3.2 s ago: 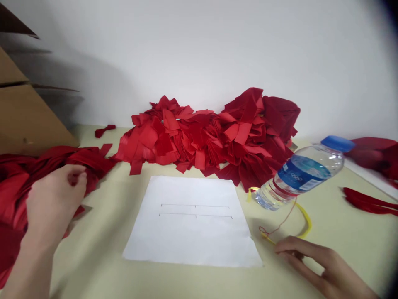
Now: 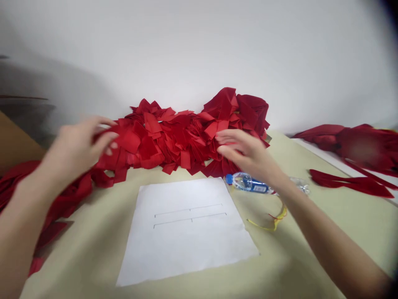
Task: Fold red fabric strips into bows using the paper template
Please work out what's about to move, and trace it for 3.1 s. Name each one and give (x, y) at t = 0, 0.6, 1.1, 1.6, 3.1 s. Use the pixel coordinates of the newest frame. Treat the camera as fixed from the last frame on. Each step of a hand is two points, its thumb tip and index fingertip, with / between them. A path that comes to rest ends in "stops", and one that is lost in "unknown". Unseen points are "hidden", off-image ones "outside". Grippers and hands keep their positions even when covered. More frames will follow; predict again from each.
red fabric strip: hidden (177, 179) (203, 191) (197, 191) (187, 192)
left hand: (113, 137)/(113, 129) (156, 191)/(152, 201) (166, 198)/(164, 205) (191, 208)/(193, 214) (158, 196)/(161, 195)
right hand: (219, 148)/(216, 136) (231, 154)/(237, 158) (254, 171)/(255, 170) (193, 221)/(194, 206) (216, 185)/(219, 192)

